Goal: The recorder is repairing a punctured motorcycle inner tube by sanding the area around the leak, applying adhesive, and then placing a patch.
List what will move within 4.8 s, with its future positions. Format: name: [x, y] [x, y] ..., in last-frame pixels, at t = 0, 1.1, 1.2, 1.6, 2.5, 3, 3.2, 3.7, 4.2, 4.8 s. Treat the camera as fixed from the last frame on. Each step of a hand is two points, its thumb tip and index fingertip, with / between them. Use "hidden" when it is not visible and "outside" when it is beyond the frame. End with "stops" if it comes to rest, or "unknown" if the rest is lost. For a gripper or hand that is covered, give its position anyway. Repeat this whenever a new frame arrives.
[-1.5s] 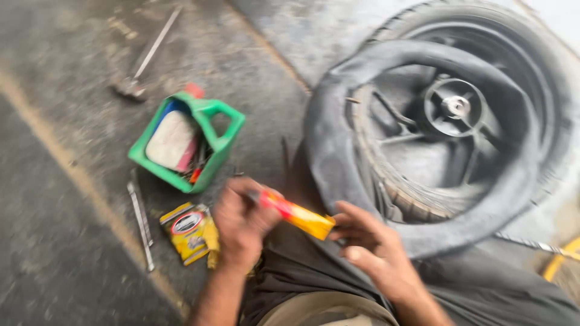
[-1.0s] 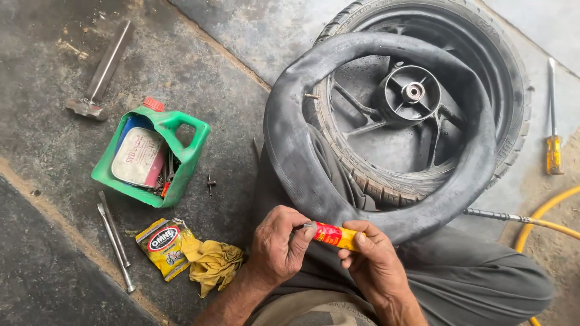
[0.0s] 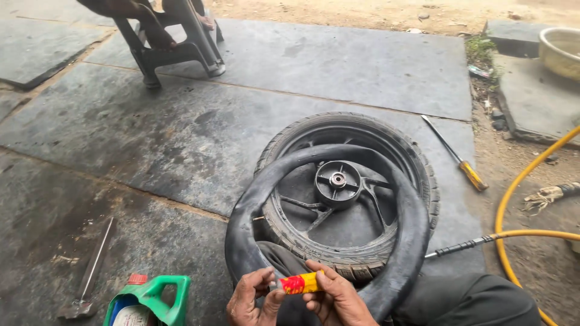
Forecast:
red and yellow adhesive tube: [300, 283] [311, 267] [308, 266] [272, 268] [272, 276] [266, 272] [266, 277] [263, 280] [263, 283] [283, 267]
left hand: [280, 284]/[269, 275] [224, 282]/[230, 282] [208, 286]/[215, 286] [200, 291]/[211, 294] [200, 293]/[211, 297] [199, 294]/[209, 297] [202, 293]/[211, 296] [202, 293]/[211, 294] [204, 289]/[210, 287] [235, 288]/[238, 278]
right hand: [323, 272]/[309, 265] [328, 256]/[318, 263] [324, 255]/[315, 260] [287, 257]/[286, 254] [284, 266]/[284, 262] [276, 266]/[280, 261] [276, 271]/[281, 265] [272, 277]/[277, 269] [270, 280]/[273, 270] [299, 256]/[291, 254]

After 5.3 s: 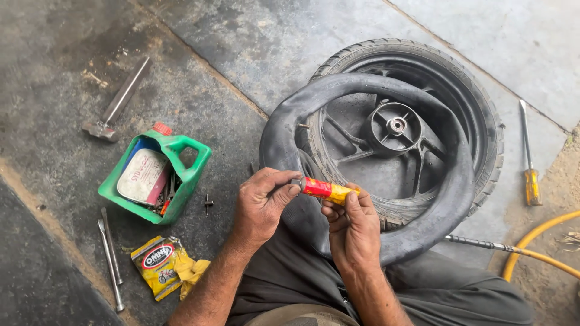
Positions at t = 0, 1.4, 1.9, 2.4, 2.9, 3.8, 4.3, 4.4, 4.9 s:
red and yellow adhesive tube: [327, 191] [330, 203] [279, 219] [203, 163] [156, 194] [160, 182] stops
left hand: [299, 187]/[300, 176] [300, 189]/[297, 176] [251, 187]/[252, 181] [194, 146]/[194, 137] [160, 176]/[148, 165] [270, 207]/[269, 192] [281, 210]/[273, 185] stops
right hand: [355, 193]/[347, 186] [352, 212]/[346, 201] [292, 235]/[290, 213] [348, 268]/[353, 234] unknown

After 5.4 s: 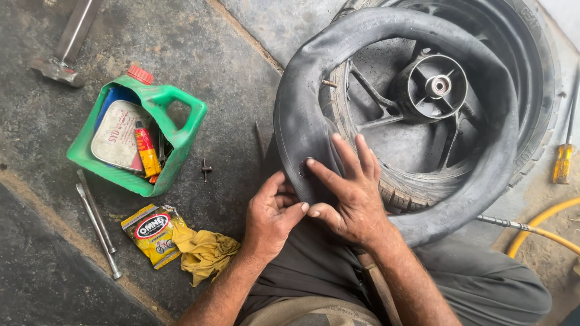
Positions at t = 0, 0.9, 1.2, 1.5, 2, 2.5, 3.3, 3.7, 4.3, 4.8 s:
right hand: [306, 217]/[310, 169] [303, 214]/[307, 171] [301, 218]/[304, 171] [314, 218]/[316, 166] [305, 215]/[307, 168] [311, 206]/[310, 158] [313, 211]/[308, 170] [312, 211]/[308, 167] [311, 216]/[308, 172] [310, 216]/[306, 172]

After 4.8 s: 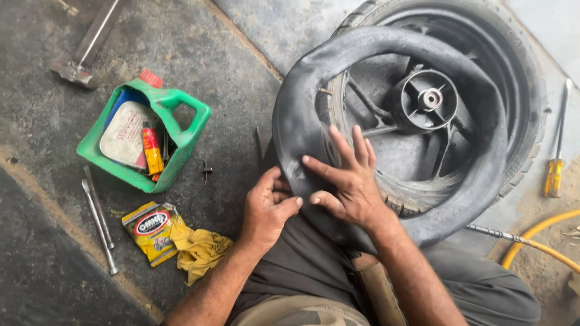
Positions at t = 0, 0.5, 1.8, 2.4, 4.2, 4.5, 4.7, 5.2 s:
yellow Omni patch packet: [154, 232] [154, 232] [154, 232] [154, 232] [175, 234] [159, 242] [182, 241] [289, 200]
left hand: [298, 200]/[290, 168] [299, 198]/[292, 166] [300, 197]/[292, 164] [301, 198]/[290, 167] [174, 220]/[158, 213] [156, 252]/[146, 247] [174, 248]/[170, 242] [280, 209]/[268, 193]
right hand: [303, 209]/[301, 168] [304, 208]/[305, 161] [301, 223]/[306, 175] [312, 220]/[326, 183] unknown

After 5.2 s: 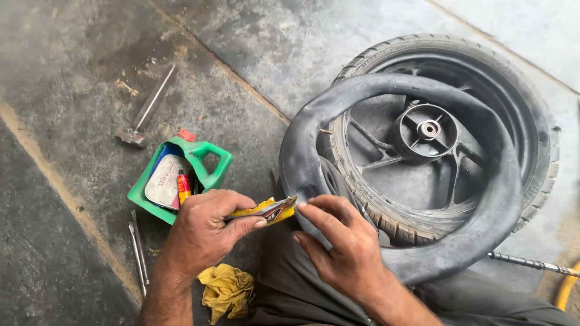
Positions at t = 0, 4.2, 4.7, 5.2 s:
yellow Omni patch packet: [266, 212] [235, 225] [232, 212] [228, 240]
right hand: [298, 239]/[301, 206] [244, 222]/[243, 206] [247, 214]/[247, 201] [250, 255]/[253, 247]

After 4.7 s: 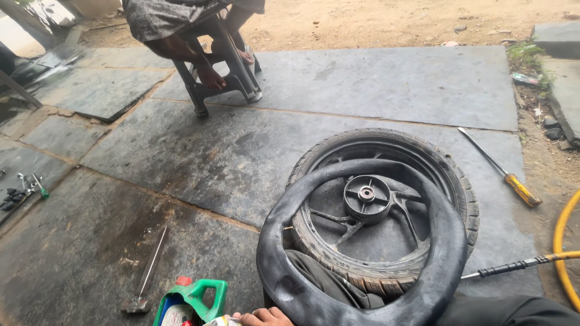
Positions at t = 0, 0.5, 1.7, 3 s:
yellow Omni patch packet: [223, 321] outside outside [151, 325]
right hand: [245, 325]/[241, 313] outside outside outside

